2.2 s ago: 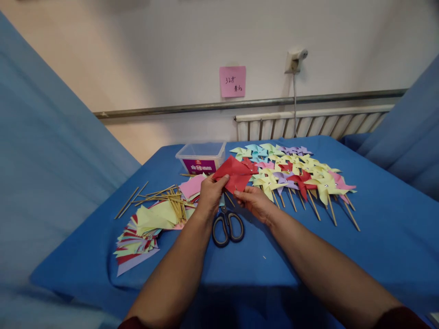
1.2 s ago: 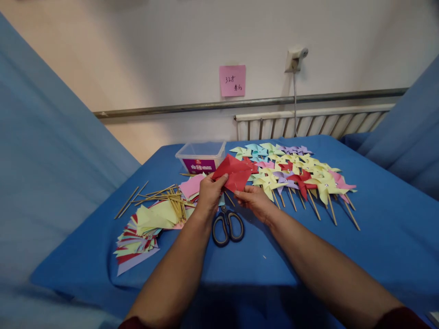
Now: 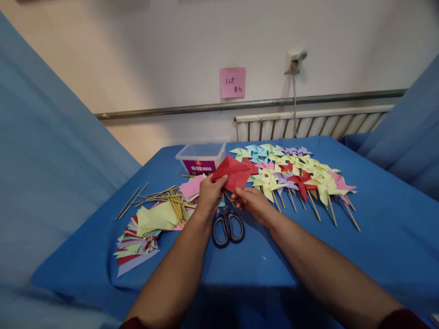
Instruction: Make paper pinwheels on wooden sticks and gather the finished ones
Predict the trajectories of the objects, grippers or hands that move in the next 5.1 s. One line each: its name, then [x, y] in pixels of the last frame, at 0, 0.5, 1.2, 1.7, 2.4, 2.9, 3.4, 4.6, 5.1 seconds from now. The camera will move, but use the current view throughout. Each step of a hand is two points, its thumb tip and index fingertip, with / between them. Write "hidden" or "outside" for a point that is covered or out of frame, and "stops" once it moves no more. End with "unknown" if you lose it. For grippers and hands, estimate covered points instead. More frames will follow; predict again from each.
red paper pinwheel: [233, 174] [232, 175] [230, 174] [232, 175] [237, 175] [237, 175] [237, 176] [238, 182] [241, 187]
left hand: [230, 176]/[227, 174] [231, 176]/[228, 174] [230, 177]/[229, 172] [233, 177]/[232, 174] [239, 183]/[240, 178] [242, 185]/[241, 179] [241, 185]/[241, 179] [240, 187]/[239, 185] [242, 191]/[241, 189]
right hand: [235, 189]/[233, 198] [233, 193]/[235, 199] [242, 189]/[239, 178] [239, 187]/[238, 188] [243, 184]/[245, 191] [242, 184]/[246, 191] [241, 184]/[245, 191] [247, 180]/[254, 172] [241, 188]/[245, 181]

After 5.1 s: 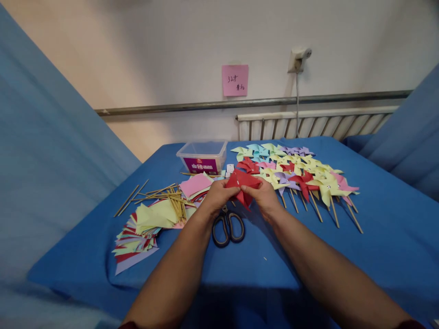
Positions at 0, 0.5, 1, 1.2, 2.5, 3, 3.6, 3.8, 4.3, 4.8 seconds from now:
red paper pinwheel: [242, 186] [246, 180] [245, 181] [244, 182] [233, 177] [235, 176] stops
left hand: [243, 190]/[242, 188] [248, 186]/[245, 185] [247, 186]/[244, 187] [247, 187]/[245, 186] [236, 181]/[234, 175] [237, 181]/[236, 180] [242, 184]/[239, 183] [243, 185]/[240, 185] stops
right hand: [242, 186]/[246, 179] [248, 180]/[251, 175] [247, 182]/[249, 178] [246, 182]/[249, 177] [239, 195]/[234, 192] [242, 187]/[241, 189] [245, 184]/[247, 188] stops

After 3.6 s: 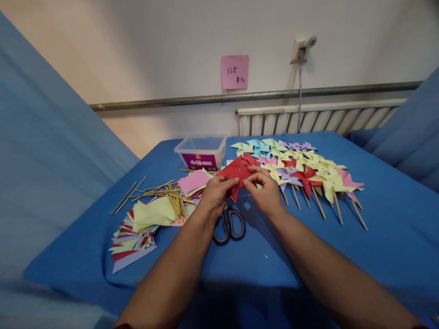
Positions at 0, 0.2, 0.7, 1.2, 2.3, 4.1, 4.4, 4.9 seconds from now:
red paper pinwheel: [237, 173] [237, 173] [236, 174] [236, 174] [243, 187] [235, 173] [234, 174] [239, 175]
left hand: [242, 181]/[239, 180] [243, 181]/[239, 181] [244, 182]/[240, 182] [245, 182]/[241, 182] [242, 191]/[240, 191] [233, 176]/[231, 171] [234, 178]/[232, 172] [241, 181]/[237, 181]
right hand: [245, 180]/[247, 185] [245, 181]/[246, 185] [244, 181]/[246, 187] [245, 182]/[247, 187] [247, 178]/[249, 168] [246, 188]/[242, 169] [237, 190]/[234, 185] [244, 181]/[245, 185]

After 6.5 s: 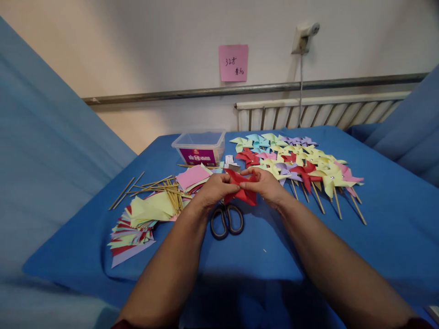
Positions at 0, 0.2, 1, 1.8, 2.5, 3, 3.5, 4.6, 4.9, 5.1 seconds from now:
red paper pinwheel: [241, 186] [244, 173] [241, 174] [230, 170] [237, 171] [238, 170] [238, 171] [217, 162] stops
left hand: [242, 187]/[236, 190] [244, 177]/[242, 176] [243, 176]/[241, 173] [232, 171]/[229, 169] [240, 175]/[237, 175] [241, 175]/[237, 177] [242, 175]/[237, 175] [218, 164]/[214, 166] stops
right hand: [239, 184]/[243, 174] [246, 172]/[252, 168] [245, 172]/[250, 167] [238, 182]/[236, 179] [242, 176]/[244, 180] [243, 175]/[245, 180] [243, 176]/[244, 181] [238, 180]/[236, 181] [234, 176]/[231, 176] [233, 176]/[233, 174]

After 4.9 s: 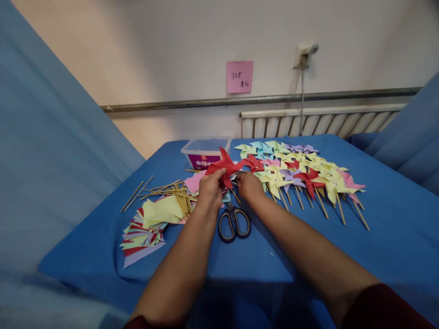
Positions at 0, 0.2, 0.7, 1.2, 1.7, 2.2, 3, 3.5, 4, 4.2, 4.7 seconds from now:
left hand: [228, 169]/[224, 171] [227, 170]/[224, 171] [228, 170]/[225, 170] [230, 170]/[227, 170] [230, 170]/[226, 171] [232, 171]/[228, 173] [234, 172]/[230, 173] stops
right hand: [240, 180]/[238, 181] [239, 180]/[239, 179] [239, 183]/[237, 181] [241, 182]/[240, 179] [241, 179]/[241, 178] [248, 200]/[245, 200] [249, 199]/[248, 201] [247, 200]/[244, 201] [246, 198]/[246, 200] [246, 201]/[246, 204] [249, 199]/[248, 200]

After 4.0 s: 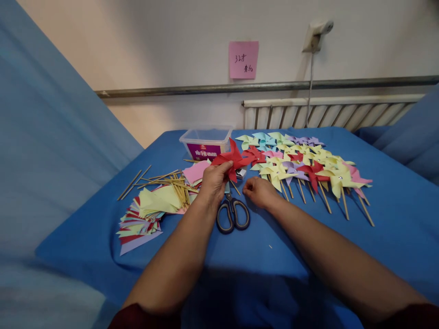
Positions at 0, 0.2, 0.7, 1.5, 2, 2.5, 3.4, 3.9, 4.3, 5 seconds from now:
red paper pinwheel: [233, 160] [232, 160] [233, 159] [233, 160] [233, 159] [232, 159] [246, 164] [246, 164] stops
left hand: [236, 162]/[232, 163] [235, 162]/[232, 163] [236, 162]/[232, 163] [236, 162]/[233, 161] [235, 162]/[232, 160] [234, 162]/[232, 160] [250, 168]/[248, 166] [250, 170]/[248, 166] [250, 170]/[249, 168] [253, 169]/[247, 173]
right hand: [245, 190]/[245, 192] [245, 193]/[245, 196] [248, 191]/[247, 192] [248, 194]/[245, 196] [249, 195]/[246, 198] [244, 186]/[241, 188] [253, 170]/[250, 171] [253, 169]/[252, 170] [251, 169]/[253, 159] [251, 168]/[252, 171]

